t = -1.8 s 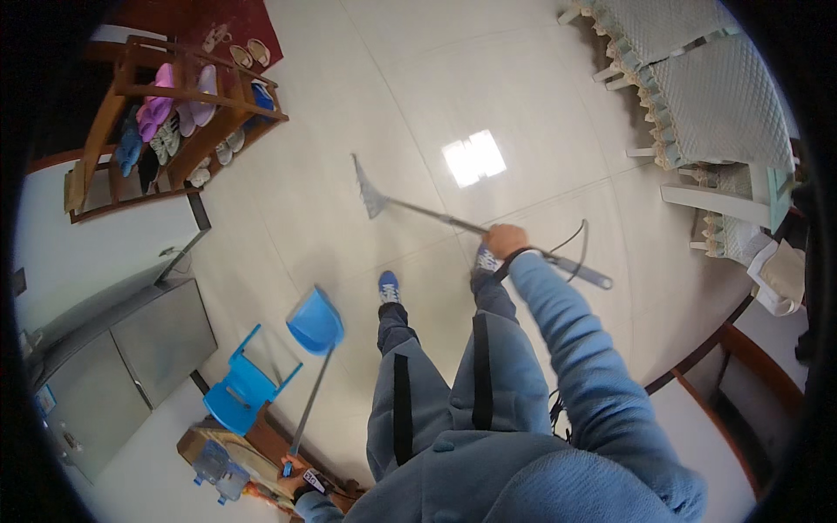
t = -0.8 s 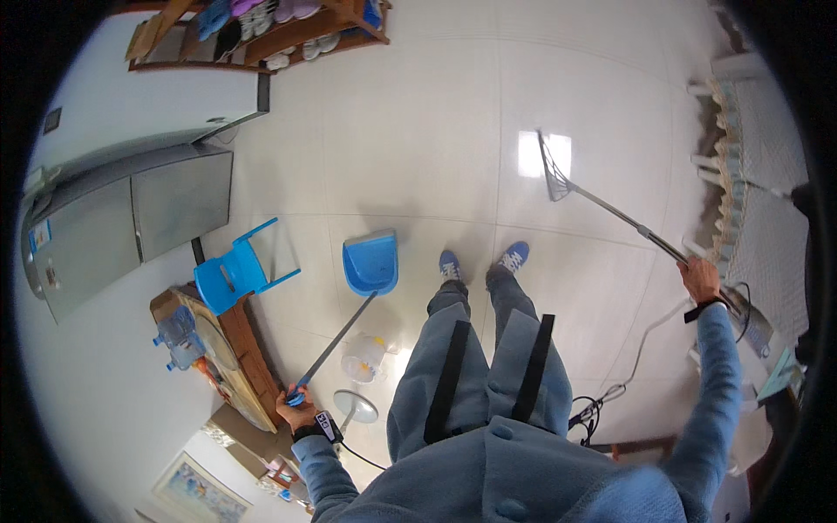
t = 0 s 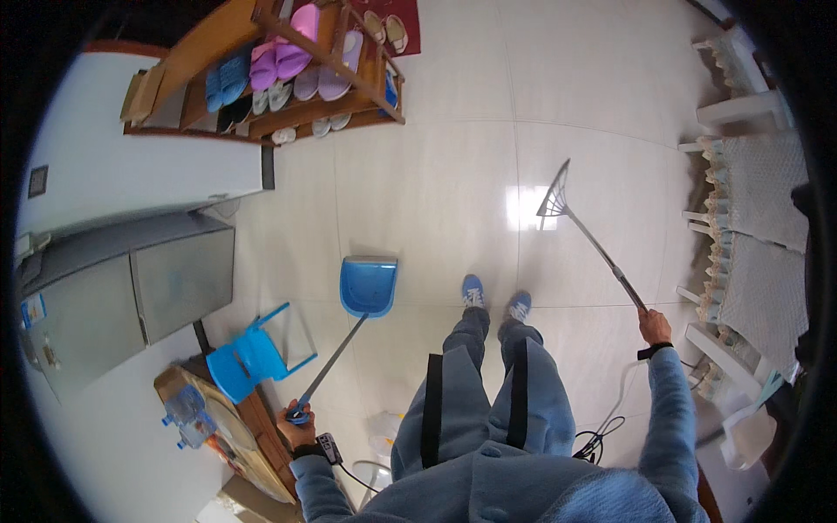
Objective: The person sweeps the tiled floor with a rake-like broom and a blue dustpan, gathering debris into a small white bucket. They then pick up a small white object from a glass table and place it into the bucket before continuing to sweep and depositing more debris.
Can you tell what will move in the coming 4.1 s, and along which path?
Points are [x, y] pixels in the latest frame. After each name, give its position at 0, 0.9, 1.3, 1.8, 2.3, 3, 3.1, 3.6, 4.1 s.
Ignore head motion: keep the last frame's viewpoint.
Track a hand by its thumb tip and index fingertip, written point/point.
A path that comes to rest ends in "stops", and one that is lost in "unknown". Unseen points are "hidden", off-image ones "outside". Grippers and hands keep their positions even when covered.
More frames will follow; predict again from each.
gray rake-like broom: [599, 248] [593, 219] [521, 96] [595, 167] [582, 231] [577, 299] [578, 300] [571, 310] [616, 219]
blue long-handled dustpan: [368, 290] [487, 110] [496, 64] [521, 49] [524, 68] [506, 86] [508, 86] [520, 95] [598, 110]
left hand: [281, 408]/[293, 401] [304, 165]/[326, 170] [329, 63]/[347, 74] outside/[385, 9] outside outside/[380, 3] outside/[384, 3] outside outside
right hand: [637, 308]/[644, 320] [614, 300]/[616, 314] [544, 144]/[546, 155] [601, 238]/[598, 257] [551, 284]/[542, 295] [561, 355]/[553, 371] [561, 354]/[553, 369] [558, 360]/[550, 375] [582, 254]/[577, 256]

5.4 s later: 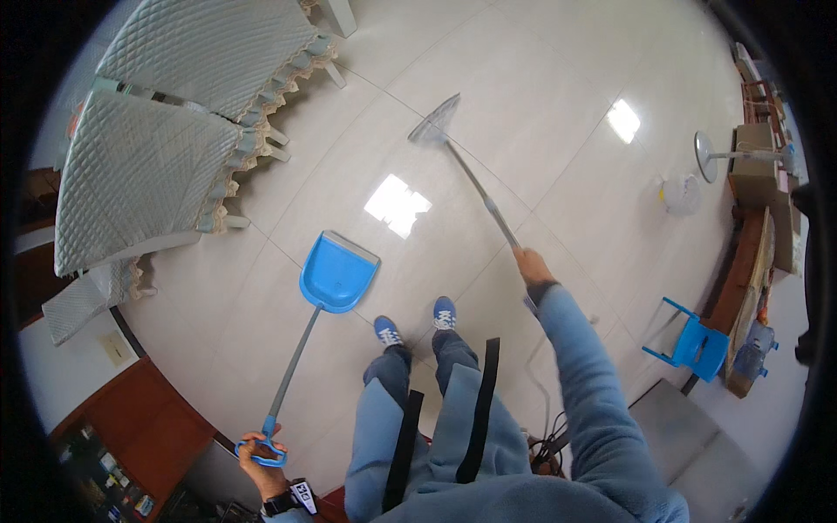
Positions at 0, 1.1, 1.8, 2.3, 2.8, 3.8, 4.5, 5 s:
gray rake-like broom: [484, 195] [440, 280] [472, 286] [445, 233] [381, 258] [456, 332] [467, 307] [445, 314]
blue long-handled dustpan: [336, 276] [292, 209] [323, 208] [310, 215] [276, 222] [367, 258] [388, 267] [377, 266]
left hand: [247, 439]/[258, 434] [166, 319]/[174, 318] [176, 299]/[184, 300] [160, 271]/[170, 276] [139, 287]/[148, 290] [200, 294]/[210, 300] [250, 259]/[260, 275] [255, 250]/[273, 259]
right hand: [516, 251]/[520, 263] [437, 335]/[432, 349] [456, 327]/[446, 338] [436, 294]/[430, 308] [386, 338]/[390, 336] [468, 394]/[472, 403] [426, 349]/[431, 352] [414, 371]/[413, 380]

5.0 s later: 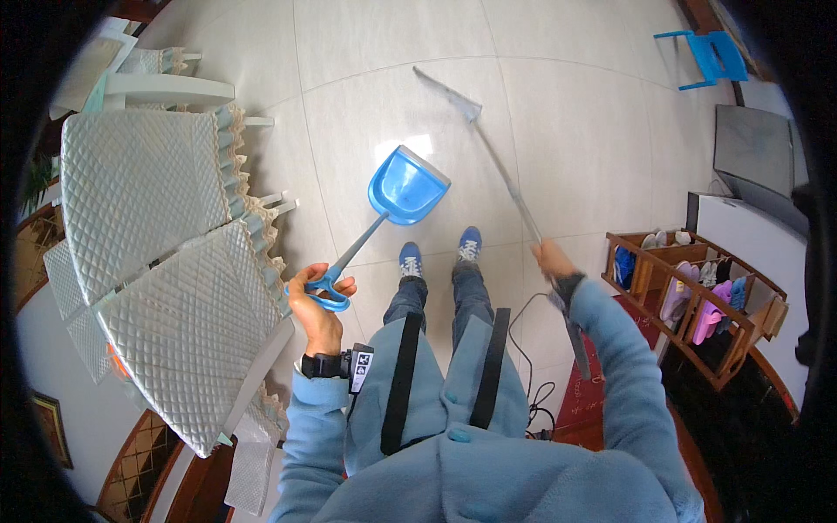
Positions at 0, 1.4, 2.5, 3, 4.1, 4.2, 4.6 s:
gray rake-like broom: [510, 186] [518, 128] [498, 207] [489, 285] [453, 274] [443, 301] [533, 234]
blue long-handled dustpan: [407, 190] [415, 178] [375, 231] [393, 253] [354, 285] [355, 288] [428, 250]
left hand: [301, 273]/[323, 266] [300, 285]/[326, 282] [284, 322]/[301, 330] [287, 341]/[308, 339] [293, 381]/[308, 379] [293, 378]/[308, 377] [314, 345]/[335, 352]
right hand: [529, 255]/[536, 263] [546, 191]/[554, 193] [522, 269]/[530, 276] [520, 349]/[527, 352] [489, 323]/[495, 318] [491, 353]/[498, 348] [558, 305]/[561, 309]

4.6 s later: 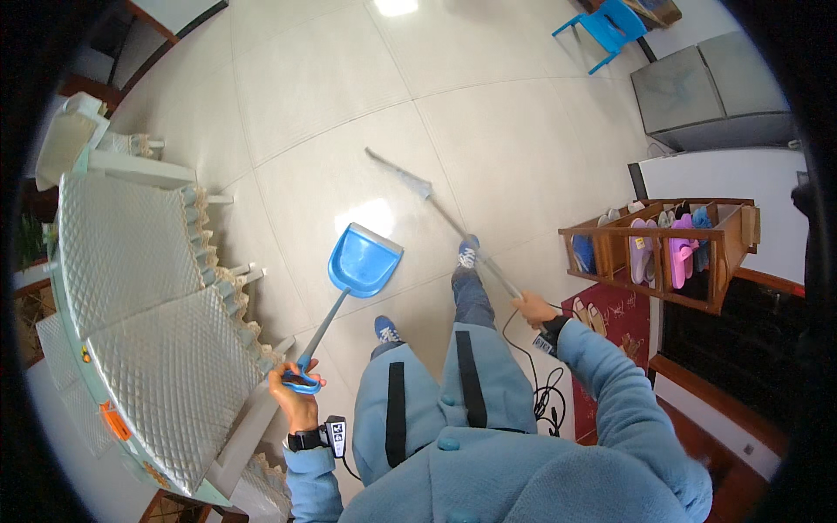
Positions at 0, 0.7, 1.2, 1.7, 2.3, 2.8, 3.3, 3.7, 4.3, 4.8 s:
gray rake-like broom: [468, 242] [495, 254] [518, 235] [499, 137] [434, 148] [450, 244] [342, 180] [436, 265] [407, 267] [418, 275]
blue long-handled dustpan: [362, 264] [469, 158] [468, 158] [428, 163] [386, 179] [349, 232] [334, 282] [363, 313] [353, 339] [353, 352]
left hand: [277, 365]/[297, 370] [376, 222]/[398, 229] [370, 212]/[393, 218] [346, 255]/[366, 257] [344, 325]/[365, 320] [320, 357]/[337, 350] [371, 406]/[381, 394] [387, 419]/[394, 410] [380, 417]/[385, 403] [378, 415]/[381, 400]
right hand: [512, 300]/[519, 304] [535, 290]/[538, 293] [537, 292]/[539, 291] [526, 181]/[535, 186] [496, 174]/[507, 177] [524, 251]/[534, 250] [393, 168]/[400, 160] [491, 246]/[494, 241] [454, 243]/[464, 232] [478, 252]/[490, 246]

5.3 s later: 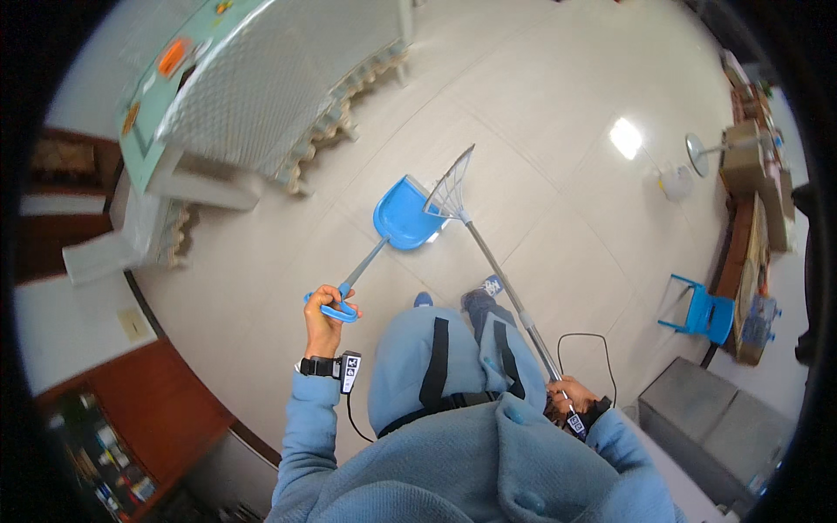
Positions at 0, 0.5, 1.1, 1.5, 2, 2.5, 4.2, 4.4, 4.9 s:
gray rake-like broom: [504, 280] [657, 330] [755, 313] [765, 306] [771, 304] [775, 290] [775, 290] stops
blue long-handled dustpan: [405, 217] [739, 178] [796, 210] [791, 187] [795, 196] [783, 189] [766, 187] [771, 188] [780, 185]
left hand: [327, 295]/[338, 298] [657, 386]/[651, 376] [802, 220]/[798, 225] [778, 177]/[777, 180] [784, 203]/[783, 205] [771, 214]/[770, 213] [744, 216]/[741, 218] [748, 215]/[745, 216] [759, 213]/[757, 214]
right hand: [550, 387]/[556, 389] [641, 461]/[643, 465] [742, 401]/[742, 409] [755, 377]/[754, 385] [764, 366]/[764, 373] [775, 345]/[775, 352] [776, 350]/[775, 354] [775, 349]/[774, 354] [779, 343]/[778, 348]

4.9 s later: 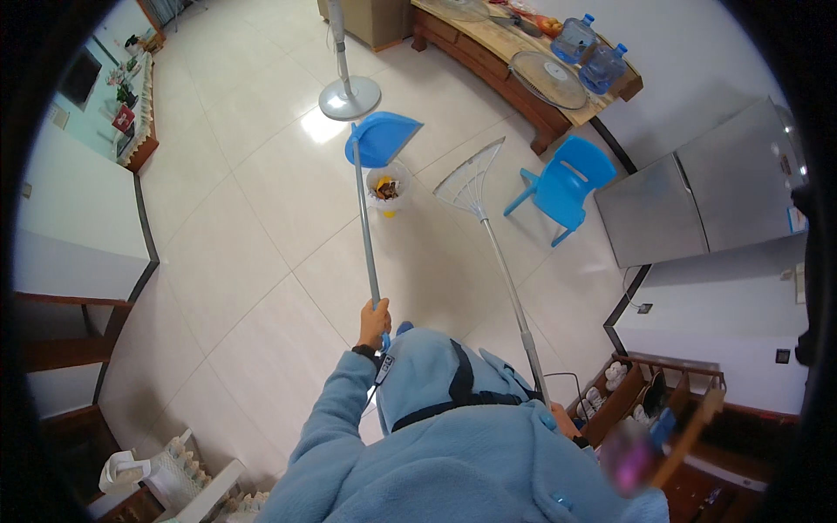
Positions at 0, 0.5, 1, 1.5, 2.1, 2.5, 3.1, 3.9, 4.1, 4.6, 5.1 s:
gray rake-like broom: [506, 277] [477, 246] [460, 218] [464, 198] [451, 221] [453, 223] [453, 201] [550, 131] [554, 114] [486, 85] [297, 283]
blue long-handled dustpan: [378, 141] [328, 170] [306, 237] [314, 249] [333, 258] [369, 277] [400, 259] [471, 205] [484, 208] [491, 212] [491, 212]
left hand: [386, 299]/[385, 307] [330, 304]/[332, 318] [331, 310]/[337, 322] [349, 315]/[358, 328] [338, 325]/[342, 338] [335, 317]/[332, 331] [366, 274]/[367, 278] [500, 186]/[513, 189] [512, 189]/[524, 194] [500, 184]/[508, 193] [338, 320]/[327, 280]
right hand: [537, 408]/[539, 414] [520, 343]/[525, 353] [512, 273]/[519, 283] [525, 246]/[536, 255] [521, 275]/[532, 276] [502, 278]/[510, 284] [519, 299]/[524, 308] [608, 276]/[613, 285] [618, 265]/[621, 273] [599, 240]/[608, 244] [527, 265]/[536, 264]

